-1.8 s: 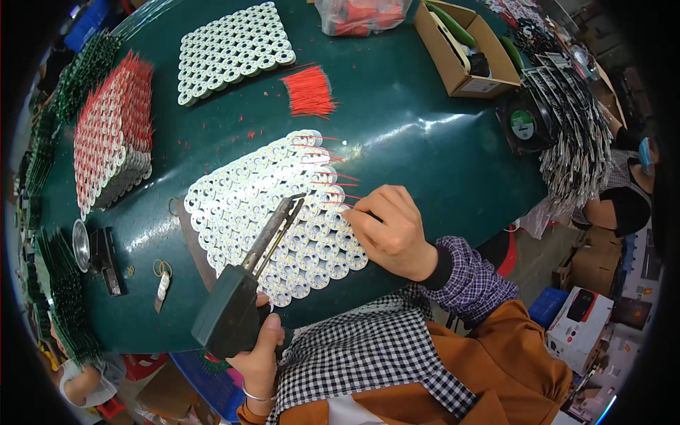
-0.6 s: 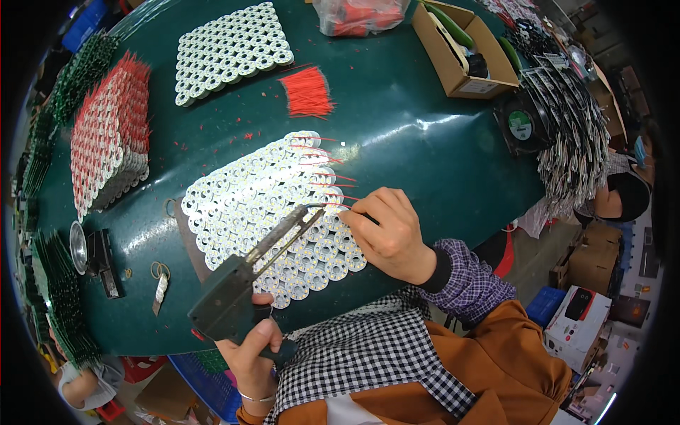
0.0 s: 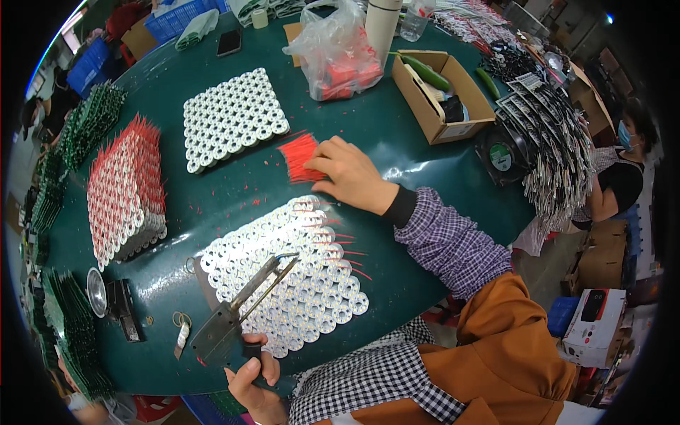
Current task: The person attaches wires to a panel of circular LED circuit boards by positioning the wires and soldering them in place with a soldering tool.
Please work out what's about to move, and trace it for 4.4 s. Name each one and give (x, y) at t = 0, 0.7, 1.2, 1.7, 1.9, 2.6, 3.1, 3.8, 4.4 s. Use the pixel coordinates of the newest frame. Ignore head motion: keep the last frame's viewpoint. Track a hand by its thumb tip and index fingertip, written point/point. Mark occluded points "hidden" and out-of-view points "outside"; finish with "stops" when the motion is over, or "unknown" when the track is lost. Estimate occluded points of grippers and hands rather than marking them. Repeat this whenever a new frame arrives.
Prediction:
dark green soldering gun: (223, 325) (211, 328) (199, 304) (216, 273) (219, 270) (220, 257) (219, 261) (225, 272) (229, 266)
small bunch of red wires: (309, 165) (301, 161) (295, 158) (293, 153) (293, 154) (290, 154) (326, 149) hidden hidden
left hand: (250, 363)/(248, 335) (244, 359)/(241, 335) (226, 361)/(223, 343) (235, 326)/(231, 319) (235, 320)/(231, 315) (231, 310)/(227, 310) (227, 318)/(223, 319) (232, 349)/(232, 352) (228, 347)/(232, 350)
right hand: (316, 181)/(313, 169) (305, 180)/(309, 179) (298, 182)/(300, 178) (297, 178)/(297, 169) (298, 180)/(297, 172) (293, 177)/(290, 173) (329, 171)/(329, 165) (374, 212)/(375, 206) (409, 212)/(409, 211)

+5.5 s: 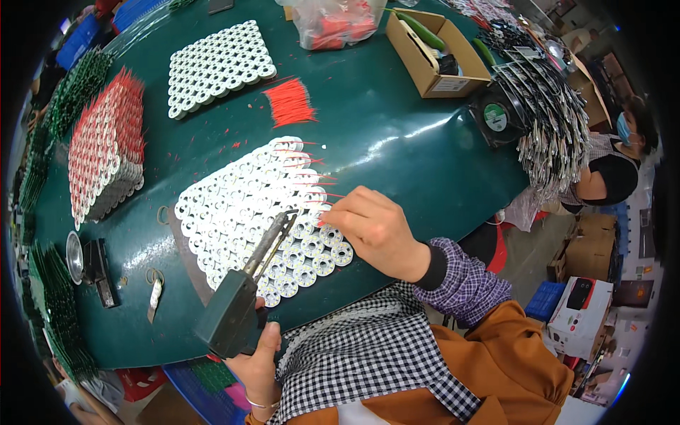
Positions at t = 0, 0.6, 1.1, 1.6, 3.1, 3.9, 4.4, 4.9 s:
dark green soldering gun: (234, 303) (268, 306) (266, 309) (262, 309) (269, 311) (269, 312) (270, 314) (261, 321)
left hand: (272, 323)/(238, 297) (288, 324)/(271, 307) (288, 324)/(275, 311) (284, 323)/(270, 311) (290, 325)/(277, 312) (287, 325)/(274, 312) (288, 328)/(277, 317) (286, 331)/(264, 311)

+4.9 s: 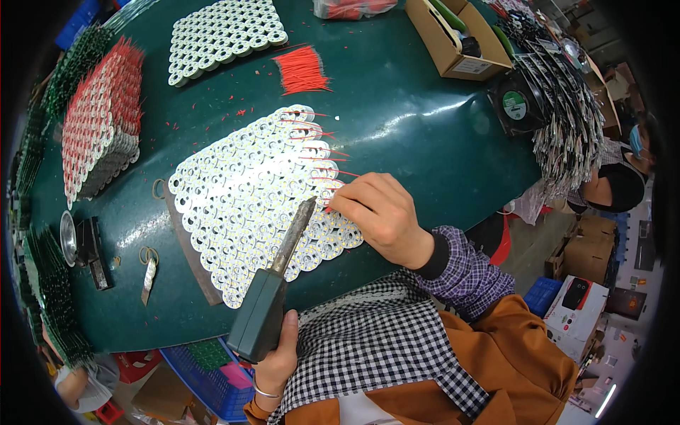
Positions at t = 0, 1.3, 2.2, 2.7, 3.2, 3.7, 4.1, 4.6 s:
dark green soldering gun: (261, 305) (262, 320) (276, 316) (273, 321) (268, 326) (280, 321) (283, 318) (280, 323)
small bunch of red wires: (329, 207) (342, 215) (338, 225) (337, 224) (347, 230) (352, 233) stops
left hand: (287, 316)/(265, 294) (290, 327)/(275, 310) (296, 328)/(283, 311) (294, 330)/(283, 316) (294, 333)/(276, 312) (302, 334)/(289, 314) stops
right hand: (346, 213)/(340, 202) (358, 220)/(353, 211) (356, 232)/(350, 222) (357, 235)/(349, 221) (367, 238)/(359, 228) (370, 242)/(364, 230) (372, 239)/(363, 229) (373, 236)/(364, 228)

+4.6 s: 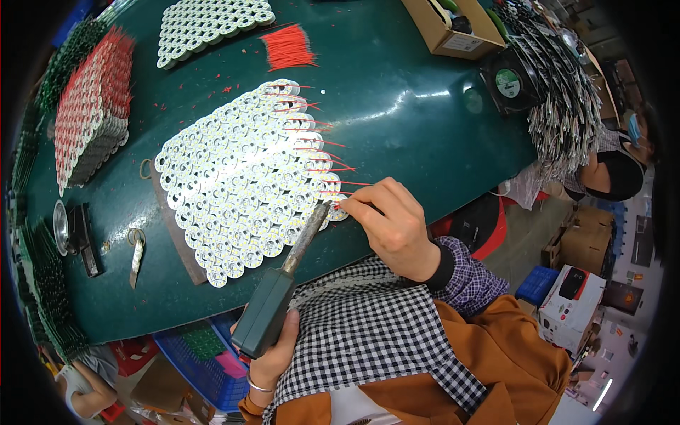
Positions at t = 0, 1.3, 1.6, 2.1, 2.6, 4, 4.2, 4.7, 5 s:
dark green soldering gun: (267, 305) (267, 309) (272, 310) (273, 311) (275, 309) (256, 322) (259, 318) (268, 312) (268, 312)
small bunch of red wires: (339, 206) (337, 215) (335, 215) (335, 217) (334, 217) (336, 218) (323, 217) stops
left hand: (288, 315)/(275, 296) (287, 319)/(274, 297) (293, 317)/(280, 305) (293, 318)/(280, 305) (292, 319)/(282, 308) (282, 324)/(267, 309) (282, 324)/(264, 305) (290, 321)/(277, 305) (288, 318)/(275, 306)
right hand: (360, 211)/(350, 202) (356, 226)/(349, 212) (354, 226)/(346, 212) (357, 225)/(346, 215) (355, 226)/(348, 214) (354, 227)/(346, 214) (343, 226)/(334, 216) (343, 223)/(332, 213) (341, 224)/(331, 211)

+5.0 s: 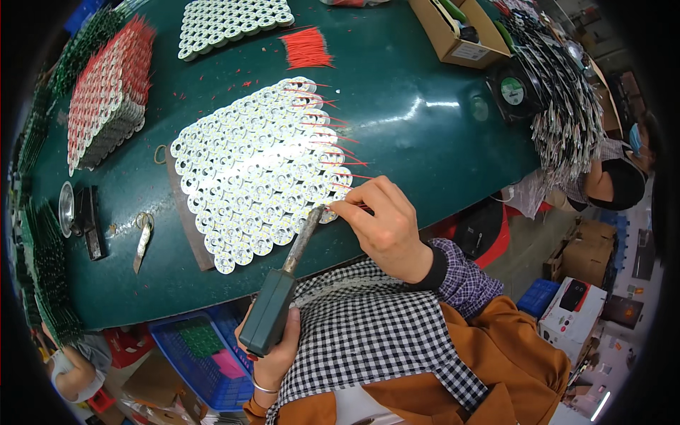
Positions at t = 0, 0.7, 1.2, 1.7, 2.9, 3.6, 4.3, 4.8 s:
dark green soldering gun: (272, 304) (264, 314) (269, 314) (248, 319) (178, 246) (159, 250) (137, 210) (161, 173)
small bunch of red wires: hidden hidden hidden hidden (312, 55) (322, 49) (325, 67) (299, 77)
left hand: (291, 312)/(280, 298) (288, 323)/(273, 305) (290, 323)/(276, 307) (277, 322)/(261, 304) (211, 262)/(180, 236) (197, 261)/(171, 235) (183, 226)/(169, 209) (194, 201)/(171, 170)
right hand: (350, 217)/(341, 204) (345, 224)/(337, 216) (343, 224)/(339, 217) (346, 222)/(342, 216) (320, 63)/(317, 62) (335, 59)/(335, 62) (337, 92)/(342, 91) (314, 82)/(309, 79)

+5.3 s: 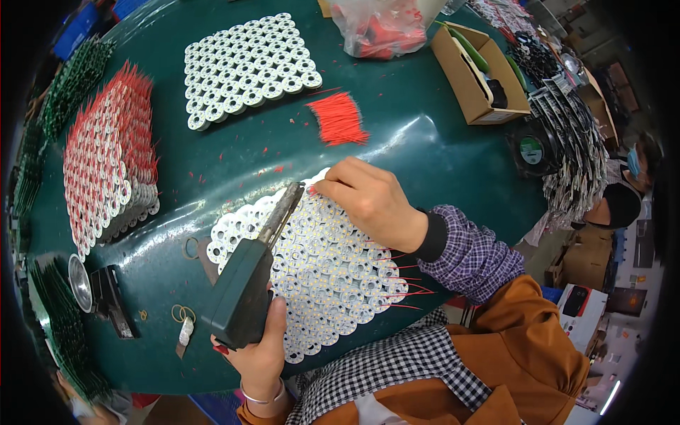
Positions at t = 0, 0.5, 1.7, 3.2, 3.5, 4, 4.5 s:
dark green soldering gun: (242, 283) (252, 274) (247, 293) (254, 303) (261, 300) (265, 300) (251, 312)
small bunch of red wires: (313, 190) (313, 191) (312, 200) (324, 210) stops
left hand: (278, 301)/(252, 280) (283, 292)/(265, 281) (280, 308)/(257, 291) (290, 317)/(265, 300) (293, 314)/(274, 302) (287, 317)/(275, 304) (282, 323)/(257, 305)
right hand: (334, 199)/(326, 189) (334, 199)/(329, 192) (330, 208)/(322, 198) (344, 219)/(336, 210) stops

